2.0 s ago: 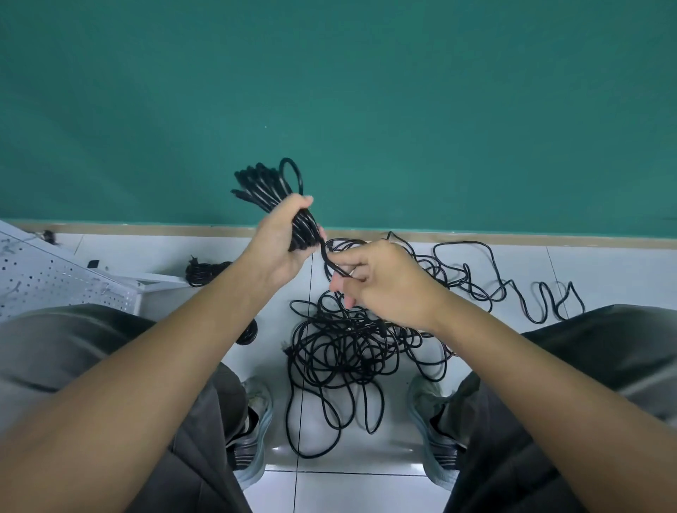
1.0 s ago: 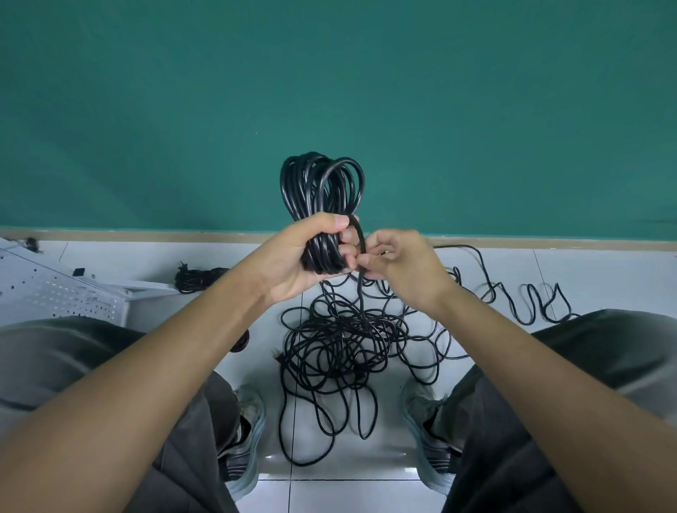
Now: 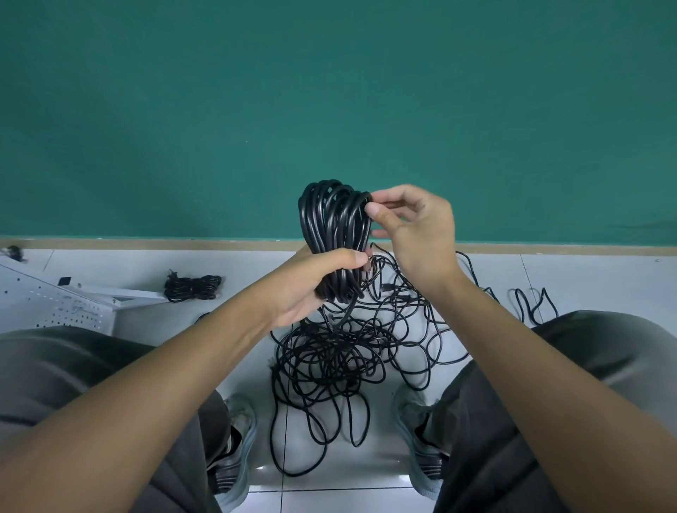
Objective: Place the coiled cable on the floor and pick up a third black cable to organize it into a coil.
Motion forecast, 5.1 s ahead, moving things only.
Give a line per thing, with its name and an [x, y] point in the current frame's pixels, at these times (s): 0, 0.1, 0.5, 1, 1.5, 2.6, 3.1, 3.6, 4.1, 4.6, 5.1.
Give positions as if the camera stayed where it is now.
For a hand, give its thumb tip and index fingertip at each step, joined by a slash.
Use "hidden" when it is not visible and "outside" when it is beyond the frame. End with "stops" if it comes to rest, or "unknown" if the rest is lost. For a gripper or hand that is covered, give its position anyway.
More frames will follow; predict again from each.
black power cable with two-prong plug: [335, 233] [331, 229] [256, 196] [314, 221] [310, 213] [328, 223] [279, 188] [312, 224] [325, 228] [305, 246] [328, 239]
left hand: [363, 258]/[373, 253] [361, 252]/[369, 250] [298, 197]/[293, 208] [352, 240]/[353, 250] [343, 238]/[346, 243] [357, 255]/[366, 238] [313, 199]/[310, 207] [343, 245]/[345, 258] [353, 255]/[354, 264] [335, 266]/[337, 264] [351, 271]/[362, 252]
right hand: [369, 207]/[368, 205] [366, 204]/[365, 212] [317, 263]/[307, 303] [349, 247]/[366, 234] [352, 256]/[345, 267] [368, 202]/[359, 196] [328, 248]/[312, 285] [354, 255]/[343, 253] [351, 247]/[356, 257] [361, 241]/[356, 236] [364, 231]/[367, 234]

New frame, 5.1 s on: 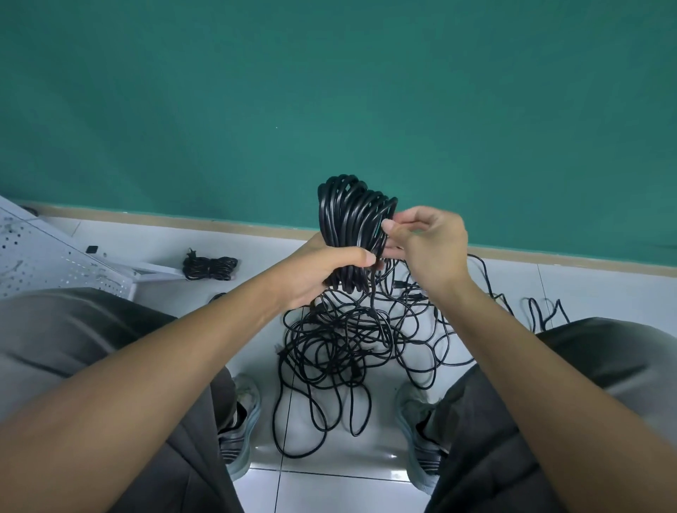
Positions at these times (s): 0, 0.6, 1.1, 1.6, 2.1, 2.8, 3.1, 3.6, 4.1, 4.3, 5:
black power cable with two-prong plug: [352, 227] [298, 190] [332, 211] [341, 203] [348, 213] [330, 183] [282, 173] [339, 204] [344, 201] [331, 192] [352, 210]
left hand: [372, 259]/[383, 243] [331, 202]/[329, 208] [359, 240]/[350, 239] [365, 232]/[367, 240] [372, 244]/[375, 230] [352, 204]/[358, 208] [319, 186]/[315, 193] [365, 226]/[368, 230] [369, 220]/[373, 228] [357, 213]/[360, 223] [372, 240]/[384, 261]
right hand: [387, 222]/[391, 225] [352, 234]/[322, 276] [364, 250]/[361, 238] [370, 244]/[375, 244] [402, 204]/[402, 202] [375, 222]/[336, 248] [325, 285]/[320, 281] [363, 228]/[385, 211] [382, 221]/[391, 224] [393, 216]/[397, 223] [400, 232]/[395, 235]

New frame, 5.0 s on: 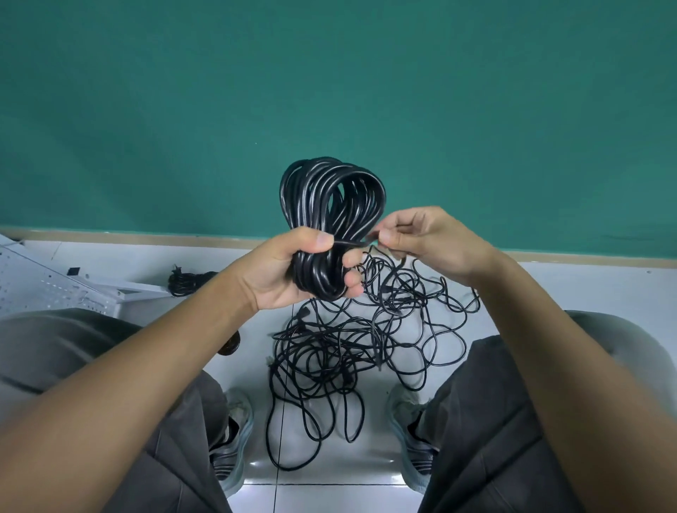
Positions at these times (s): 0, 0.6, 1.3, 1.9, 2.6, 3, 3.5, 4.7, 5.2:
black power cable with two-prong plug: [328, 220] [386, 308] [350, 255] [348, 210] [331, 222] [382, 296] [393, 280] [337, 190] [332, 211]
left hand: [346, 247]/[359, 266] [376, 352]/[371, 363] [379, 281]/[371, 275] [384, 233]/[382, 224] [332, 242]/[386, 237] [373, 336]/[387, 358] [420, 302]/[403, 308] [360, 203]/[378, 208] [322, 194]/[381, 253]
right hand: [376, 238]/[372, 241] [377, 262]/[365, 267] [329, 209]/[355, 214] [410, 236]/[406, 257] [401, 237]/[393, 265] [358, 187]/[381, 280] [325, 235]/[358, 238] [380, 192]/[404, 180] [368, 213]/[361, 242]

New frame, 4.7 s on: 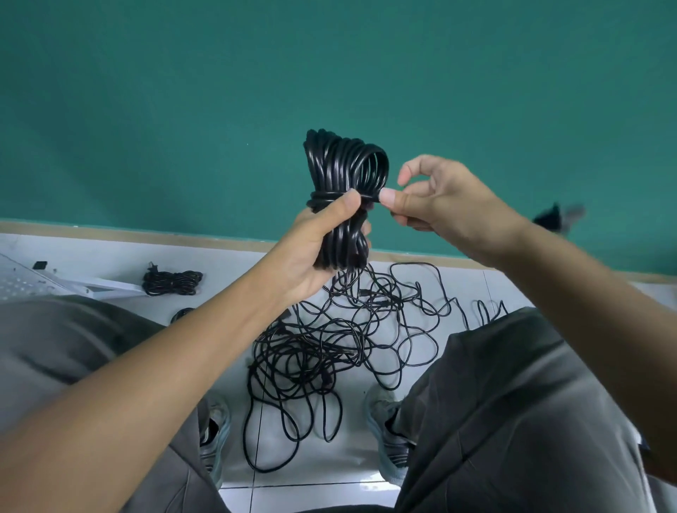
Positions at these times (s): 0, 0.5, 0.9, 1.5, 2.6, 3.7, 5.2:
black power cable with two-prong plug: [342, 190] [341, 208] [365, 218] [340, 241] [339, 242] [358, 243] [371, 257]
left hand: [368, 201]/[376, 209] [335, 192]/[381, 247] [355, 201]/[364, 222] [365, 209]/[362, 227] [356, 209]/[336, 211] [347, 231]/[339, 236] [369, 251]/[356, 243]
right hand: [379, 194]/[400, 185] [372, 212]/[364, 237] [389, 217]/[380, 240] [344, 249]/[355, 234] [362, 231]/[366, 235] [412, 214]/[451, 194] [387, 248]/[383, 256]

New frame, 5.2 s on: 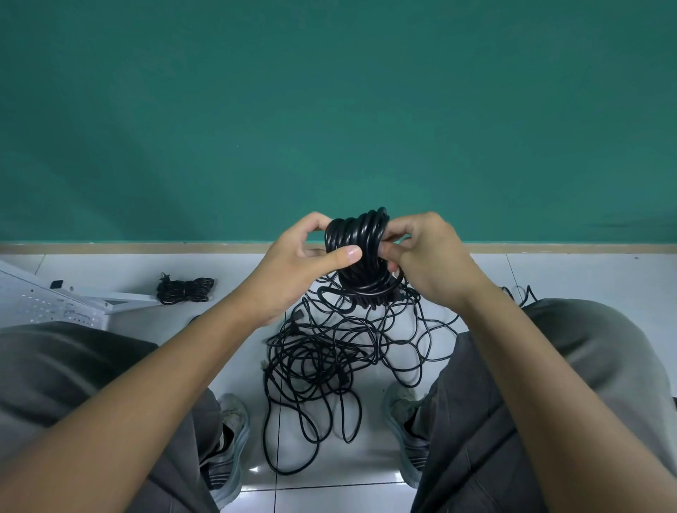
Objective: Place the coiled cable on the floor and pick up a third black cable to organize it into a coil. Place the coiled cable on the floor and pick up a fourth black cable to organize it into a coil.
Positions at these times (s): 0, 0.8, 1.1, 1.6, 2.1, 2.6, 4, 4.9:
black power cable with two-prong plug: [362, 257] [355, 258] [355, 252] [340, 238] [283, 253] [234, 284] [239, 285] [240, 294]
left hand: [357, 251]/[345, 243] [334, 236]/[341, 235] [321, 225]/[330, 206] [313, 221]/[313, 207] [280, 238]/[276, 226] [219, 288]/[223, 278] [243, 303]/[232, 294] [292, 330]/[286, 323]
right hand: [380, 245]/[375, 255] [358, 299]/[353, 239] [361, 267]/[365, 223] [359, 232]/[358, 215] [327, 262]/[331, 237] [321, 279]/[320, 256] [309, 297]/[307, 280] [314, 304]/[308, 288]

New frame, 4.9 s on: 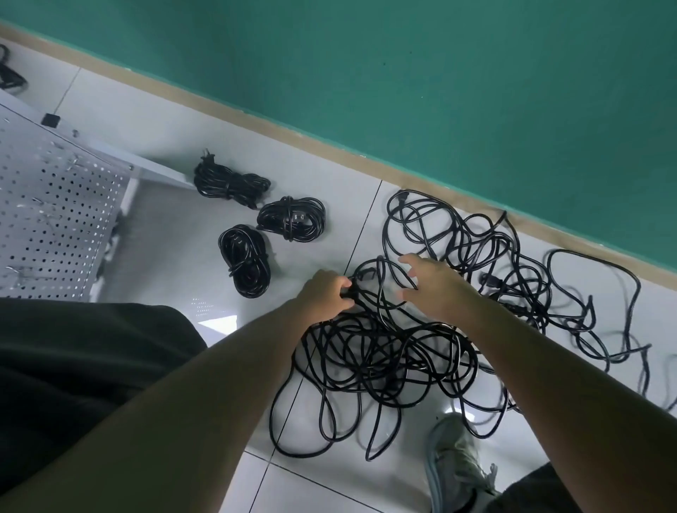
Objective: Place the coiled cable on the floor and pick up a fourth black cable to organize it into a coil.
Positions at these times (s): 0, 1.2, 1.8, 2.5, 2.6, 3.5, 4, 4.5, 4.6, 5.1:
black extension cable with socket end: [365, 347] hidden hidden hidden outside [581, 190] [574, 240] hidden hidden hidden

